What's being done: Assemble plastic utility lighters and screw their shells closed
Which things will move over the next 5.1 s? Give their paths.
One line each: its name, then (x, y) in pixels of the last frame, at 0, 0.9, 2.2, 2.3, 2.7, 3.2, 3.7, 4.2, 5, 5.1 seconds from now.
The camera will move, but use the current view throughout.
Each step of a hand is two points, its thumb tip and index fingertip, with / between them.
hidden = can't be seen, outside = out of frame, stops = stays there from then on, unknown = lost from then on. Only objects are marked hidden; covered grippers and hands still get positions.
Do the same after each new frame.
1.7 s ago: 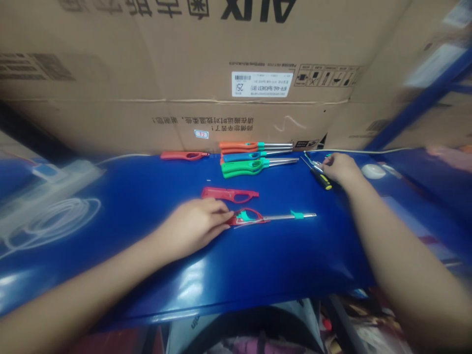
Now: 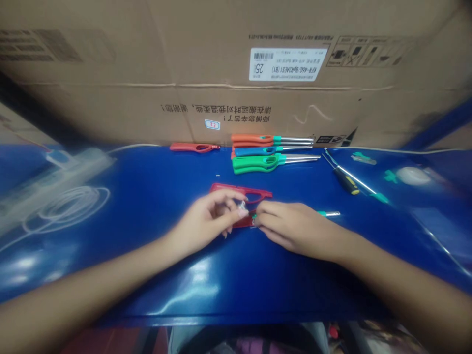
red lighter body with metal tube and teal trigger: (249, 221) (254, 216) (255, 212) stops
small clear fuel tank: (239, 207) (235, 213) (235, 218) (235, 218) (236, 219) stops
left hand: (249, 213)/(247, 201) (247, 219)/(249, 211) (246, 225)/(254, 215) (246, 224)/(254, 215) (247, 225)/(254, 214) (247, 225)/(251, 215) (247, 225)/(251, 217) stops
right hand: (263, 228)/(263, 231) (264, 215)/(264, 217) (256, 220)/(251, 222) (255, 220)/(250, 221) (256, 220)/(249, 220) (256, 221)/(249, 221) (255, 223)/(252, 224) (254, 224)/(253, 224) stops

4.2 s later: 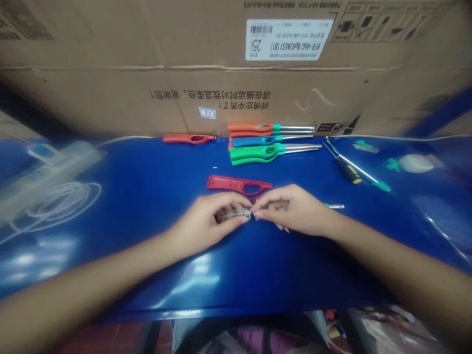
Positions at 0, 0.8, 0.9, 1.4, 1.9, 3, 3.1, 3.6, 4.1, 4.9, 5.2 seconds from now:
right hand: (253, 216)/(252, 217) (253, 218)/(255, 216) (254, 218)/(256, 216) (255, 217)/(255, 218) (255, 217)/(255, 219) (255, 214)/(256, 217) (254, 214)/(257, 216) (255, 214)/(259, 215) (255, 211)/(261, 210) (255, 212)/(260, 213) (254, 211)/(260, 208)

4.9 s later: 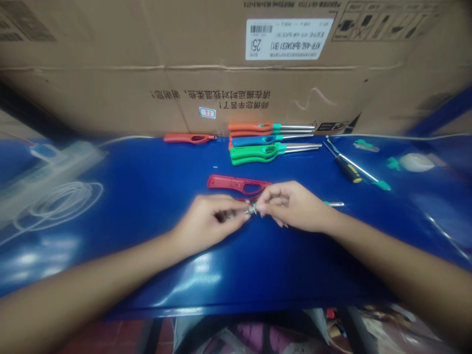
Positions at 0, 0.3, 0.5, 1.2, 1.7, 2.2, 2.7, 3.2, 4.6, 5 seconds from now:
left hand: (247, 218)/(252, 209) (248, 215)/(249, 207) (248, 216)/(249, 207) (248, 216)/(250, 207) (246, 215)/(249, 208) (249, 213)/(251, 206) (248, 215)/(250, 207) (248, 215)/(250, 205) (242, 214)/(249, 208) (238, 213)/(243, 209)
right hand: (255, 211)/(261, 212) (255, 210)/(260, 208) (257, 206)/(260, 207) (258, 208)/(260, 209) (257, 209)/(260, 209) (257, 206)/(259, 206) (256, 209)/(258, 209) (255, 203)/(259, 212) (267, 203)/(258, 200) (264, 216)/(249, 207)

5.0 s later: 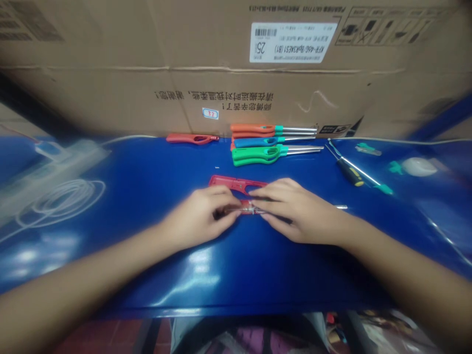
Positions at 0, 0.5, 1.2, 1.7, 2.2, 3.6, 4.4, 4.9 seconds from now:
right hand: (265, 217)/(250, 208) (266, 229)/(247, 212) (269, 218)/(247, 214) (268, 219)/(246, 216) (267, 219)/(245, 215) (265, 220)/(248, 216) (268, 222)/(245, 213) (270, 220)/(250, 210)

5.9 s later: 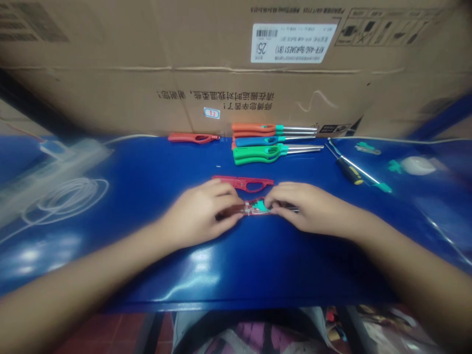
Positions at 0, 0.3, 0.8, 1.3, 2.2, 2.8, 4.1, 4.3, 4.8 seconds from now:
red lighter shell half: (242, 184) (242, 184) (242, 184) (242, 184) (250, 185) (249, 192) (249, 205) stops
left hand: (240, 215)/(245, 209) (246, 227)/(261, 214) (246, 225)/(263, 213) (247, 223)/(260, 214) (240, 211)/(249, 195) (237, 207)/(241, 188) (235, 215)/(244, 204) stops
right hand: (273, 208)/(269, 212) (273, 210)/(271, 214) (272, 208)/(267, 212) (267, 208)/(267, 211) (280, 190)/(278, 191) (275, 186)/(264, 182) (267, 215)/(263, 202) stops

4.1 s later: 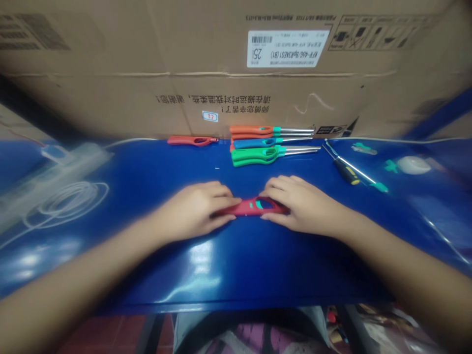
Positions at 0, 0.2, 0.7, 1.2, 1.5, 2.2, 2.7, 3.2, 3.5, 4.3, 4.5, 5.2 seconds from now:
red lighter body with metal tube and teal trigger: (254, 211) (254, 211) (254, 211) (253, 210) (253, 204) (252, 207) (253, 197) (255, 193) (255, 192) (250, 204) (254, 196) (252, 194)
red lighter shell half: (247, 206) (247, 206) (248, 208) (247, 206) (249, 201) (248, 204) (248, 195) (249, 191) (249, 186) (246, 202) (248, 195) (244, 194)
left hand: (234, 216)/(242, 205) (233, 215)/(241, 205) (234, 216)/(242, 206) (234, 216)/(239, 207) (237, 210)/(239, 201) (238, 212)/(240, 206) (239, 207)/(239, 193) (235, 204)/(235, 193) (236, 205)/(239, 179) (240, 214)/(236, 203) (236, 206)/(230, 196) (231, 204)/(234, 195)
right hand: (265, 216)/(261, 203) (264, 217)/(259, 202) (264, 216)/(261, 204) (264, 214)/(260, 201) (265, 205)/(264, 205) (264, 210)/(267, 207) (267, 198)/(268, 195) (271, 194)/(272, 192) (272, 189)/(269, 190) (261, 210)/(256, 204) (270, 201)/(269, 198) (276, 193)/(277, 187)

